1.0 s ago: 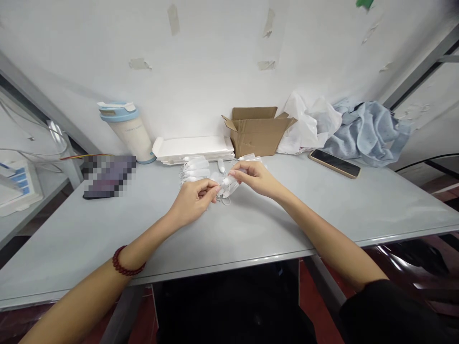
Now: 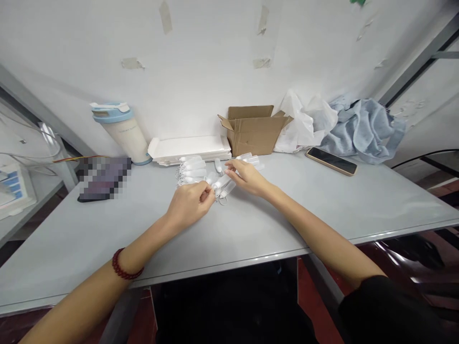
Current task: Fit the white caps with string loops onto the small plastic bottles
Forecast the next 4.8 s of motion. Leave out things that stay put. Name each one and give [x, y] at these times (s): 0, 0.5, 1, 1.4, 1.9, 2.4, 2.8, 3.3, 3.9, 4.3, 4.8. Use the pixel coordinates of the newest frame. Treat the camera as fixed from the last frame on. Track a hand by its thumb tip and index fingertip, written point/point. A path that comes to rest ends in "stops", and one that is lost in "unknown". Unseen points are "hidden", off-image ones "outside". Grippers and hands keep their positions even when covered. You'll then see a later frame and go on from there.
small clear bottle with white loop cap: [218, 165] [218, 167] [224, 165] [235, 168] [220, 183] [221, 183] [221, 183] [221, 183] [219, 185] [218, 185] [221, 182]
left hand: [212, 192]/[209, 199] [215, 193]/[202, 207] [213, 190]/[199, 203] [215, 185]/[215, 185] [209, 178]/[209, 184] [210, 177]/[209, 187] [210, 177]/[209, 187] [210, 177]/[209, 190] [212, 182]/[210, 193] [214, 184]/[210, 195] [208, 176]/[212, 186]
right hand: [226, 171]/[223, 167] [230, 168]/[216, 166] [229, 164]/[224, 165] [231, 172]/[231, 172] [221, 189]/[220, 185] [220, 188]/[219, 184] [220, 188]/[219, 184] [220, 188]/[220, 185] [220, 189]/[218, 189] [219, 190]/[219, 191] [221, 186]/[218, 184]

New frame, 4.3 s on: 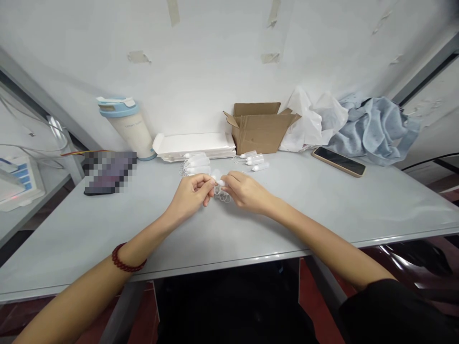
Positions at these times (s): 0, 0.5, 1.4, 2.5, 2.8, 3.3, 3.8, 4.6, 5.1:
small clear bottle with white loop cap: [260, 167] [260, 167] [260, 167] [259, 167] [258, 167] [259, 168] [239, 173] [236, 174] [237, 177]
left hand: [218, 181]/[214, 193] [212, 173]/[216, 183] [218, 179]/[214, 189] [216, 183]/[213, 190] [218, 185]/[211, 196] [216, 182]/[204, 196] [216, 181]/[214, 173] [224, 192]/[224, 193] [223, 185]/[223, 187]
right hand: [223, 188]/[222, 189] [225, 184]/[222, 182] [228, 180]/[223, 179] [253, 164]/[246, 162] [266, 168]/[258, 166] [261, 170]/[257, 170] [240, 174]/[236, 179] [239, 170]/[236, 177] [239, 174]/[239, 184]

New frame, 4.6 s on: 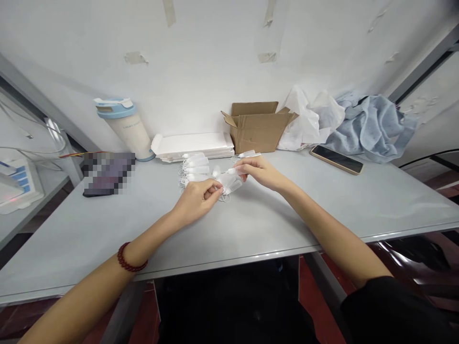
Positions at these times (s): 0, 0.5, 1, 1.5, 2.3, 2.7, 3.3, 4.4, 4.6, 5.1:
small clear bottle with white loop cap: [235, 173] [235, 176] [235, 176] [234, 178] [230, 183] [230, 184] [232, 180] [231, 184] [226, 168] hidden
left hand: [223, 191]/[223, 192] [221, 184]/[222, 187] [221, 184]/[222, 187] [221, 186]/[222, 189] [220, 190]/[222, 194] [222, 190]/[222, 194] [225, 189]/[223, 188] [225, 190]/[223, 193] [214, 177]/[211, 182] [216, 183]/[209, 193]
right hand: [238, 169]/[235, 177] [238, 173]/[238, 183] [237, 173]/[238, 183] [234, 175]/[235, 184] [231, 179]/[234, 188] [230, 181]/[233, 189] [230, 174]/[235, 184] [226, 177]/[239, 187] [241, 153]/[240, 167] [256, 164]/[250, 160]

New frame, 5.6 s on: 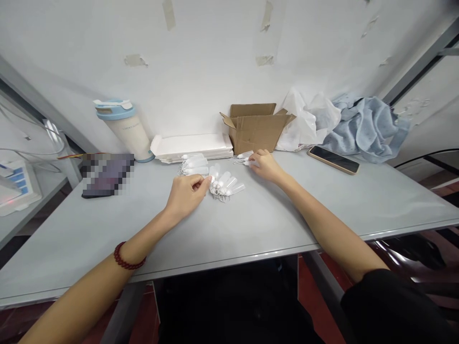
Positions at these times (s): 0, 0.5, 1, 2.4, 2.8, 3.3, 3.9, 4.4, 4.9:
small clear bottle with white loop cap: [252, 162] [251, 157] [238, 167] [232, 176] [232, 177] [229, 179] [229, 179] [229, 180] [233, 180]
left hand: [212, 178]/[206, 194] [212, 179]/[209, 190] [218, 182]/[217, 181] [214, 183]/[220, 183] [214, 183]/[220, 183] [215, 185]/[220, 186] [216, 183]/[221, 185] [219, 187]/[219, 195] [223, 190]/[224, 193]
right hand: [252, 165]/[249, 162] [250, 153]/[247, 159] [237, 159]/[243, 173] [229, 168]/[234, 180] [228, 169]/[232, 179] [226, 172]/[230, 181] [226, 173]/[229, 182] [226, 174]/[233, 184] [229, 172]/[235, 182]

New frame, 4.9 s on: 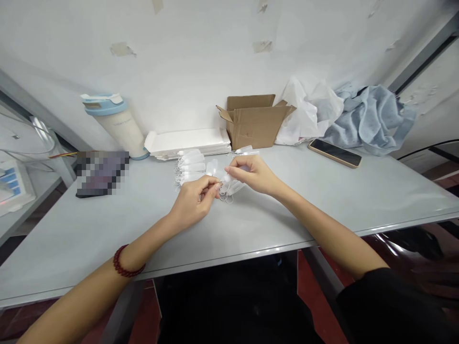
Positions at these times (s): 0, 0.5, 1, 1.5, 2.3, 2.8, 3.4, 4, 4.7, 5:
small clear bottle with white loop cap: [230, 177] [231, 176] [229, 181] [229, 180] [236, 188] [236, 188] [236, 188] [236, 188] hidden hidden
small clear bottle with white loop cap: [252, 152] [252, 152] [252, 152] [252, 152] [251, 155] [247, 159] [234, 161] [232, 169] stops
left hand: [220, 187]/[221, 190] [218, 186]/[221, 189] [216, 189]/[221, 193] [215, 189]/[220, 192] [207, 181]/[205, 188] [209, 182]/[204, 193] [209, 178]/[209, 175] [216, 179]/[218, 183] [217, 177]/[216, 188] [217, 178]/[216, 187]
right hand: [226, 169]/[233, 179] [225, 168]/[234, 179] [224, 174]/[233, 183] [222, 173]/[232, 182] [252, 159]/[246, 151] [246, 162]/[244, 157] [235, 155]/[239, 166] [231, 162]/[234, 172] stops

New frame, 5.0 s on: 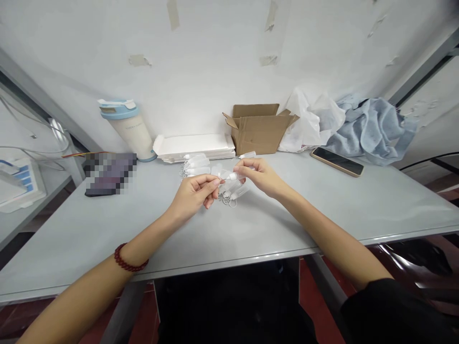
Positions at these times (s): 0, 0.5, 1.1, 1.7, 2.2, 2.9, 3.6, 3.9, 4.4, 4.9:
small clear bottle with white loop cap: [236, 175] [236, 175] [236, 175] [236, 175] [235, 175] [230, 178] [228, 180] [234, 176] [231, 181] [231, 180]
left hand: [222, 181]/[221, 191] [223, 182]/[221, 191] [221, 182]/[221, 190] [221, 181]/[220, 192] [222, 181]/[220, 193] [221, 184]/[219, 194] [222, 185]/[219, 194] [223, 187]/[224, 181] [223, 188]/[222, 194] [223, 188]/[222, 194]
right hand: [234, 167]/[239, 180] [234, 167]/[240, 180] [234, 167]/[239, 179] [234, 167]/[240, 180] [233, 167]/[241, 180] [228, 173]/[231, 182] [227, 174]/[230, 183] [232, 166]/[236, 176] [228, 174]/[233, 182] [226, 173]/[232, 181]

